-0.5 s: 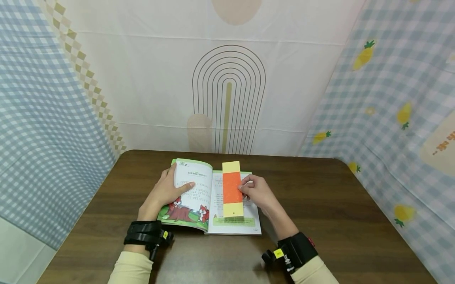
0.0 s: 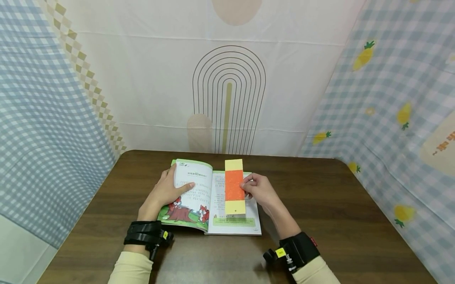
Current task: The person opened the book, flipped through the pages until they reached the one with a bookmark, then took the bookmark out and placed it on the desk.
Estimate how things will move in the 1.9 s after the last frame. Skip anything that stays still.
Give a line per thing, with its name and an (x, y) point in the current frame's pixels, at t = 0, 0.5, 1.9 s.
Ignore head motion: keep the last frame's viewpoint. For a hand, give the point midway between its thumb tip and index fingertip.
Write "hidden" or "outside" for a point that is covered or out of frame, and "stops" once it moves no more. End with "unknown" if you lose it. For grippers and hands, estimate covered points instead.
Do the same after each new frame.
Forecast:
orange and yellow bookmark: (235, 186) (243, 181) hidden

